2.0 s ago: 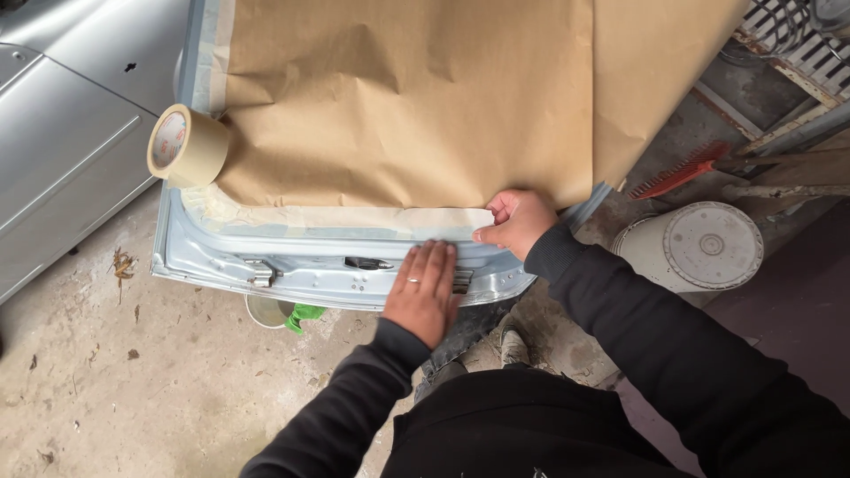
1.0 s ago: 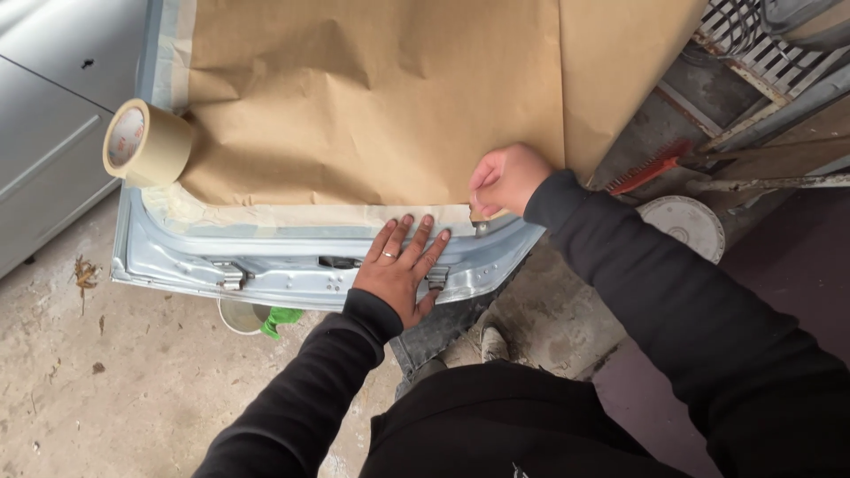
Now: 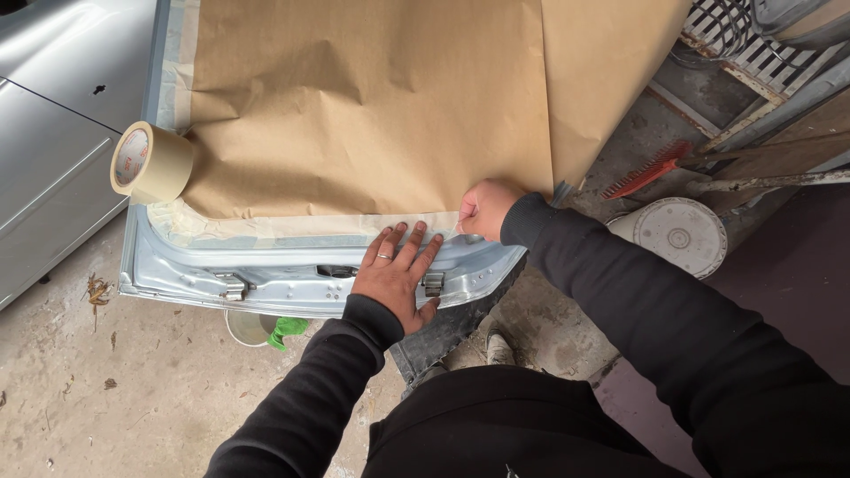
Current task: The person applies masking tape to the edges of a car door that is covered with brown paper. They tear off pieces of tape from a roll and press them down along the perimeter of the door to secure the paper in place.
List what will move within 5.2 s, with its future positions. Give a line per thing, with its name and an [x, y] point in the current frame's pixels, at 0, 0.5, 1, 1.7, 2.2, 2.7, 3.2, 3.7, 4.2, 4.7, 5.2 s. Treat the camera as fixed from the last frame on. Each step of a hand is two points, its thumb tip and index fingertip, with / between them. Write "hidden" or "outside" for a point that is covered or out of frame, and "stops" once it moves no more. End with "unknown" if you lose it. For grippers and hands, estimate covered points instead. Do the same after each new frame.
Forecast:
roll of masking tape: [151, 163] [151, 163] [151, 163] [151, 163] [151, 163] [151, 163] [151, 163] [151, 163] [156, 168] [240, 238] [339, 357]
left hand: [435, 303]/[439, 235] [440, 303]/[450, 236] [443, 298]/[451, 231] [447, 294]/[449, 226] [429, 291]/[431, 235] [418, 297]/[417, 228] [392, 291]/[385, 222] [356, 298]/[349, 247] [181, 207]/[151, 218] [174, 282]/[178, 268] [321, 330]/[305, 334]
right hand: [469, 228]/[465, 230] [462, 234]/[461, 234] [485, 221]/[484, 218] [475, 252]/[458, 229] [444, 271]/[435, 233] [445, 293]/[440, 241] [408, 286]/[421, 220] [371, 299]/[372, 223] [377, 335]/[391, 273] [288, 388]/[307, 313] [321, 401]/[330, 309]

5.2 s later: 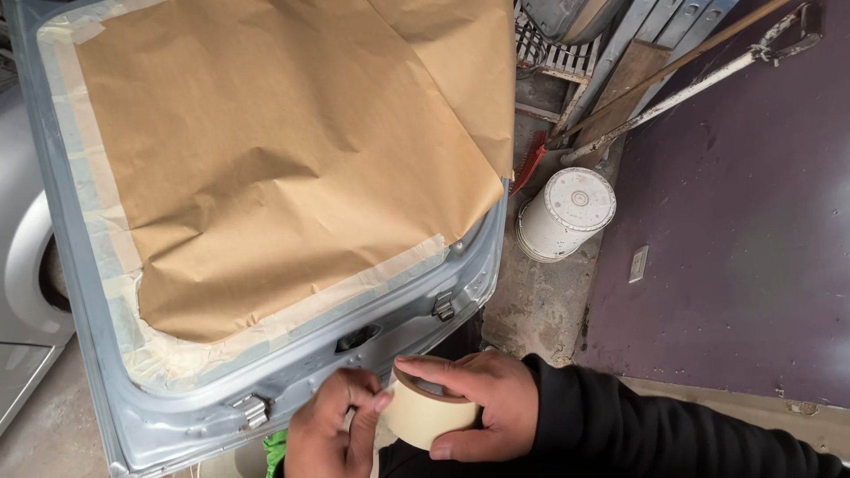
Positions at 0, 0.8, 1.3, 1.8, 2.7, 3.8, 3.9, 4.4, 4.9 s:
roll of masking tape: [432, 402] [274, 326] [151, 324] stops
short piece of masking tape: hidden outside outside [430, 358] [528, 226] [551, 223] [551, 219] [532, 181] [519, 184]
left hand: [384, 400]/[371, 413] outside outside [419, 372]/[398, 366] [462, 220]/[460, 224] [449, 214]/[443, 203] [449, 210]/[445, 202] [464, 221]/[442, 205] [460, 234]/[450, 230]
right hand: [441, 452]/[404, 362] [306, 368]/[258, 352] [226, 422]/[148, 380] [455, 354]/[453, 348] [540, 219]/[539, 212] [562, 216]/[561, 209] [563, 212]/[564, 206] [542, 170]/[538, 164] [521, 171]/[515, 167]

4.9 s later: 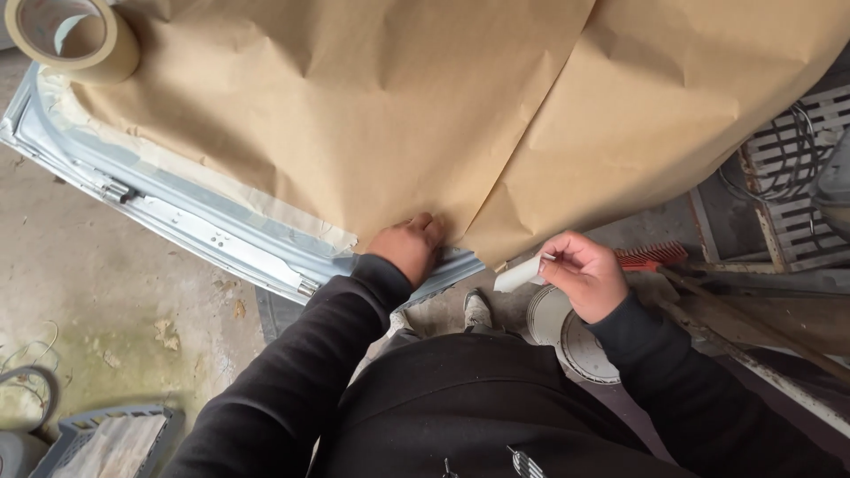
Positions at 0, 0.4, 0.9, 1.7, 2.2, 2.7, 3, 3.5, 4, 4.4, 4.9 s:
short piece of masking tape: [521, 274] [526, 281] [462, 245] [467, 234] [466, 254] [469, 240] [453, 243] [433, 242] [407, 232] [402, 235] [402, 241]
left hand: [431, 245]/[432, 232] [430, 245]/[433, 242] [433, 308]/[424, 269] [418, 244]/[415, 247] [448, 248]/[449, 237] [410, 229]/[409, 231] [399, 251]/[405, 240] [410, 288]/[386, 268] [383, 232]/[369, 210] [380, 231]/[364, 212] [367, 232]/[359, 216]
right hand: [538, 267]/[540, 258] [543, 273]/[546, 262] [456, 247]/[477, 240] [473, 225]/[482, 221] [489, 223]/[474, 231] [481, 224]/[472, 222] [479, 249]/[463, 221] [416, 248]/[452, 238] [405, 246]/[428, 231] [408, 249]/[423, 238] [408, 251]/[422, 239]

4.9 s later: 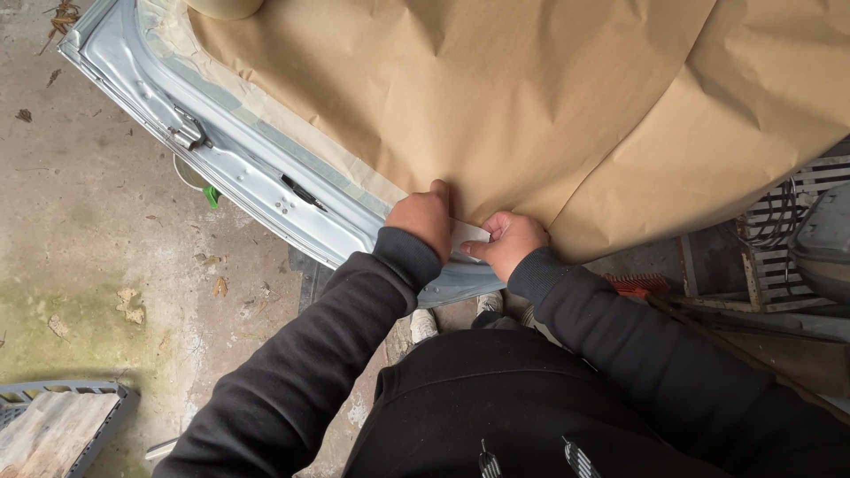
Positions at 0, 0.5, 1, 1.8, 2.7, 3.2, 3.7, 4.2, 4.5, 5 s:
short piece of masking tape: [467, 240] [468, 237] [468, 241] [464, 244] [508, 278] [460, 248] [461, 243] [462, 241] [455, 241] [464, 245]
left hand: [442, 225]/[434, 207] [436, 221]/[432, 198] [435, 229]/[437, 201] [436, 231]/[429, 228] [439, 243]/[429, 232] [441, 245]/[436, 232] [436, 232]/[434, 209] [434, 224]/[428, 196] [424, 243]/[421, 213] [439, 243]/[437, 247]
right hand: [467, 251]/[481, 241] [466, 250]/[481, 240] [467, 252]/[480, 240] [473, 255]/[483, 241] [516, 286]/[535, 286] [467, 256]/[478, 249] [467, 251]/[477, 241] stops

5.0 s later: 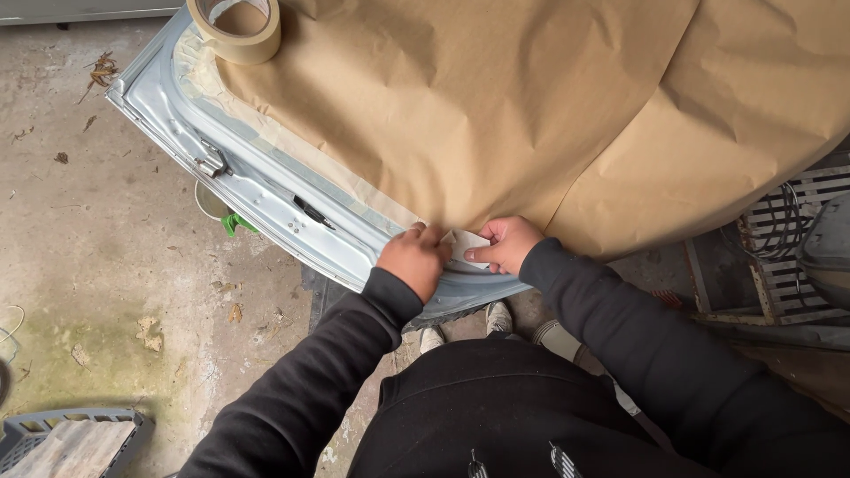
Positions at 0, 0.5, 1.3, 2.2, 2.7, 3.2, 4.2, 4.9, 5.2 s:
roll of masking tape: [236, 25] [236, 25] [236, 25] [236, 25] [236, 25] [236, 25] [256, 22] [467, 343] [498, 360]
left hand: [443, 249]/[441, 253] [448, 253]/[443, 255] [454, 303]/[456, 260] [471, 324]/[466, 258] [465, 322]/[449, 242] [450, 310]/[418, 274] [283, 63]/[244, 35] [421, 331]/[423, 326] [448, 344]/[448, 344]
right hand: [472, 258]/[479, 250] [473, 263]/[485, 256] [474, 264]/[490, 244] [486, 299]/[481, 260] [479, 313]/[471, 258] [478, 318]/[469, 261] [465, 266]/[458, 250] [456, 391]/[463, 337] [518, 399]/[501, 344]

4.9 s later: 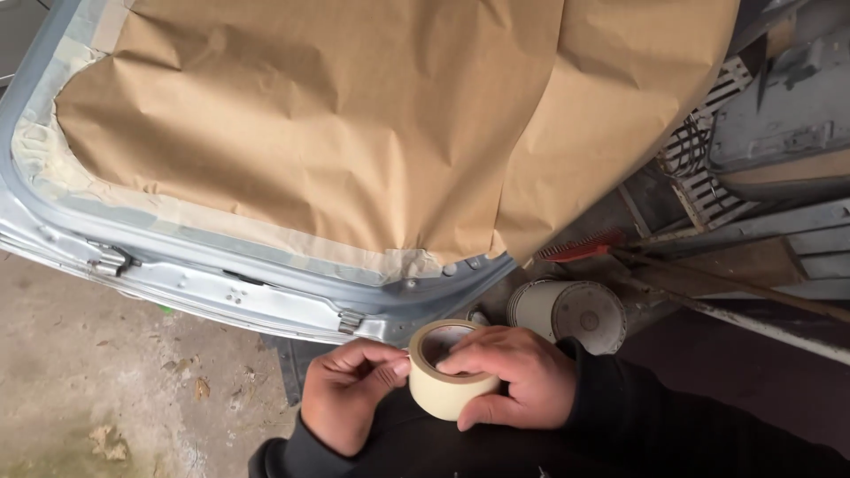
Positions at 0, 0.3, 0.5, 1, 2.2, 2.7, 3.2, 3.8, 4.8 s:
roll of masking tape: [453, 369] [487, 374] [520, 346] [471, 378] [55, 147] stops
short piece of masking tape: hidden hidden [486, 398] [259, 442] [448, 368] [587, 292] [598, 305] [594, 296] [594, 297]
left hand: [405, 369]/[405, 364] [435, 373]/[435, 374] [458, 425]/[454, 431] outside [432, 385]/[415, 375] [461, 274]/[451, 252] [494, 270]/[487, 263] [487, 312]/[476, 316] [466, 311]/[464, 314]
right hand: [459, 429]/[448, 370] [520, 409]/[486, 362] [517, 390]/[502, 321] [479, 444]/[485, 443] [478, 372]/[466, 361] [609, 291]/[603, 283] [600, 295]/[600, 291] [606, 289]/[600, 282] [608, 289]/[600, 281]

